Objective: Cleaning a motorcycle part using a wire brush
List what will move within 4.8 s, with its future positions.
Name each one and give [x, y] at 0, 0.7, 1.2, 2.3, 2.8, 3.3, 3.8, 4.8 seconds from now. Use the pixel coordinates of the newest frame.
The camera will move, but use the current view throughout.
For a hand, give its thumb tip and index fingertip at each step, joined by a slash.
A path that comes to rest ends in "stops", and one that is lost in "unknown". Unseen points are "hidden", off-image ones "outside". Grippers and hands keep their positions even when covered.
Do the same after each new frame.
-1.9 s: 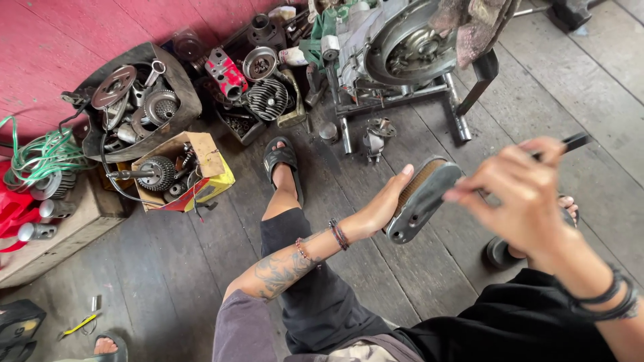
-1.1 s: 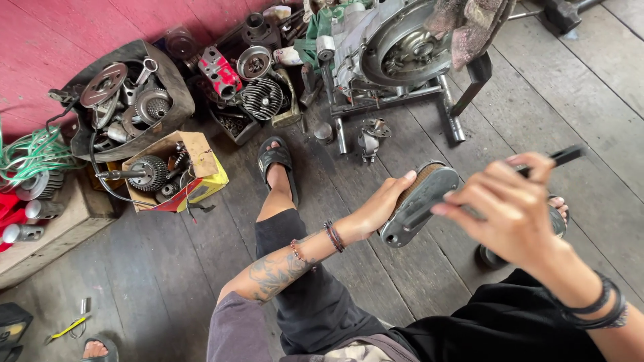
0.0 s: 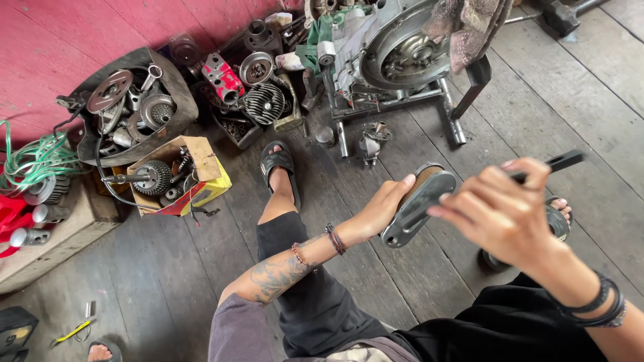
black wire brush: [493, 192] [481, 194] [520, 165] [514, 163] [489, 184] [511, 169] [522, 164] [490, 179]
right hand: [422, 205]/[450, 208] [421, 212]/[443, 211] [455, 176]/[485, 187] [450, 182]/[478, 182] [426, 202]/[457, 206] [446, 185]/[471, 184] [460, 173]/[484, 175] [439, 194]/[460, 191]

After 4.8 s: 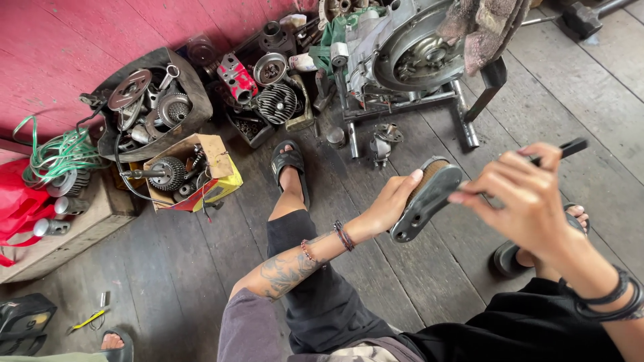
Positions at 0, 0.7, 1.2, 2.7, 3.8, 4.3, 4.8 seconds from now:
oval metal air filter: [427, 200] [425, 201] [423, 201] [422, 198] [423, 194] [427, 197] [418, 184]
black wire brush: [500, 181] [494, 182] [498, 180] [536, 169] [521, 159] [504, 185] [534, 126]
left hand: [419, 171]/[412, 203] [420, 173]/[415, 203] [418, 172]/[417, 204] [416, 169]/[414, 202] [408, 166]/[413, 203] [412, 171]/[411, 204] [400, 156]/[440, 178]
right hand: [447, 195]/[470, 193] [440, 199]/[468, 204] [443, 191]/[471, 200] [469, 173]/[495, 175] [472, 164]/[505, 175] [433, 197]/[463, 203] [564, 122]/[552, 127]

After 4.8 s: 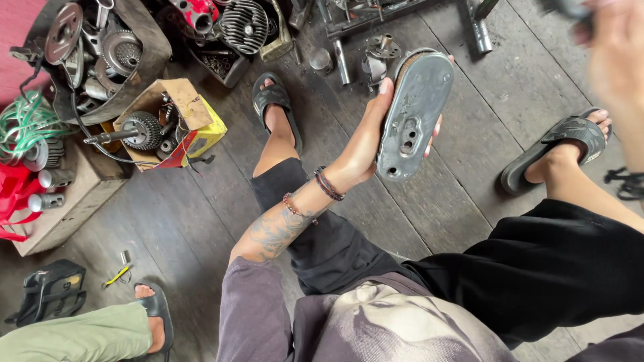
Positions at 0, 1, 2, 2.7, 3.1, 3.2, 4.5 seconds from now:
oval metal air filter: [415, 115] [406, 101] [409, 98] [413, 111] [419, 113] [416, 107] [400, 98]
black wire brush: [574, 8] [450, 146] stops
brown cloth rag: hidden hidden [523, 99] [447, 115] [453, 117] [424, 131] [428, 172]
left hand: [390, 80]/[443, 102] [380, 69]/[429, 97] [379, 69]/[429, 90] [394, 85]/[407, 125] [398, 85]/[416, 122] [393, 79]/[409, 118] [368, 87]/[378, 113]
right hand: outside/[592, 5] [466, 56]/[473, 59] [543, 21]/[576, 11] [470, 82]/[457, 89] [486, 83]/[454, 84] [435, 116]/[431, 121] [429, 140]/[414, 133]

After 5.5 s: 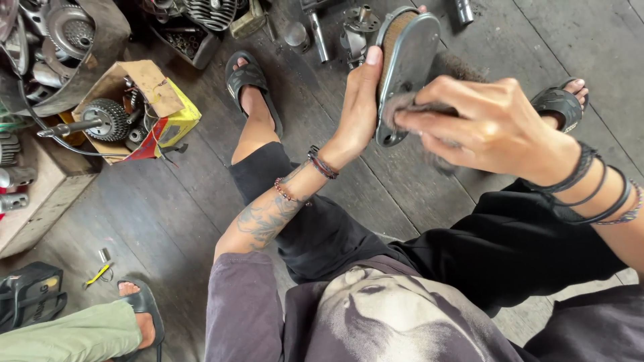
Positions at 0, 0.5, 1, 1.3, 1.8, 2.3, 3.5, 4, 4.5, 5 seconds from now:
oval metal air filter: [408, 74] [391, 73] [381, 67] [387, 67] [388, 66] [426, 62] [431, 89] [430, 85] [423, 114] [427, 113]
black wire brush: [432, 122] [432, 122] [432, 122] [432, 122] [459, 87] [566, 4] outside outside hidden hidden
brown cloth rag: [438, 109] outside outside stops
left hand: [373, 52]/[395, 93] [363, 39]/[408, 75] [348, 32]/[404, 65] [350, 35]/[413, 60] [352, 35]/[416, 56] [391, 41]/[447, 44] [406, 54]/[453, 65] [408, 51]/[442, 82] [412, 62]/[446, 98] [415, 61]/[457, 97]

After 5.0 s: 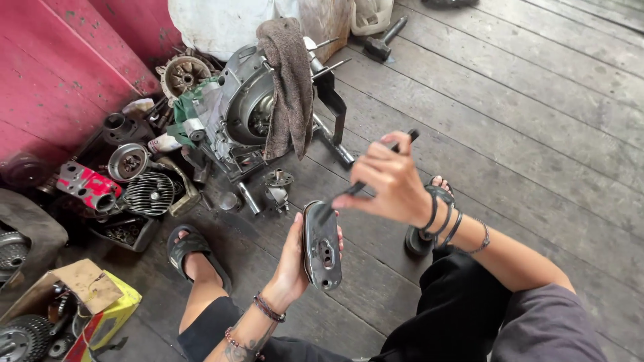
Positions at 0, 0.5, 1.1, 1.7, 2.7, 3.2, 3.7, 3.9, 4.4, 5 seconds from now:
black wire brush: [366, 177] [351, 208] [353, 206] [353, 206] [357, 196] [354, 216] [364, 190] [358, 211] stops
right hand: [326, 211]/[354, 193] [319, 230]/[344, 209] [317, 233]/[342, 211] [319, 237]/[344, 215] [322, 227]/[348, 206] [322, 238]/[348, 214] [328, 218]/[354, 197] [325, 235]/[352, 212] stops

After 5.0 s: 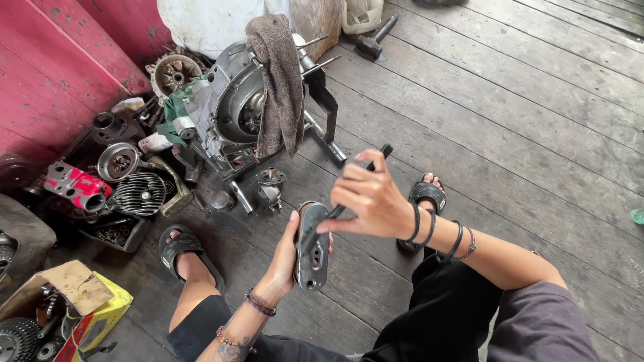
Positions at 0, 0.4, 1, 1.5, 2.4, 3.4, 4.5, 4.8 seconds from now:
black wire brush: [346, 201] [344, 207] [343, 207] [354, 183] [343, 207] [342, 210] [354, 181] [348, 190]
right hand: [314, 227]/[339, 204] [315, 235]/[339, 211] [313, 233]/[338, 208] [316, 214]/[344, 194] [313, 233]/[338, 208] [314, 236]/[337, 211] [318, 212]/[345, 192] [314, 221]/[342, 200]

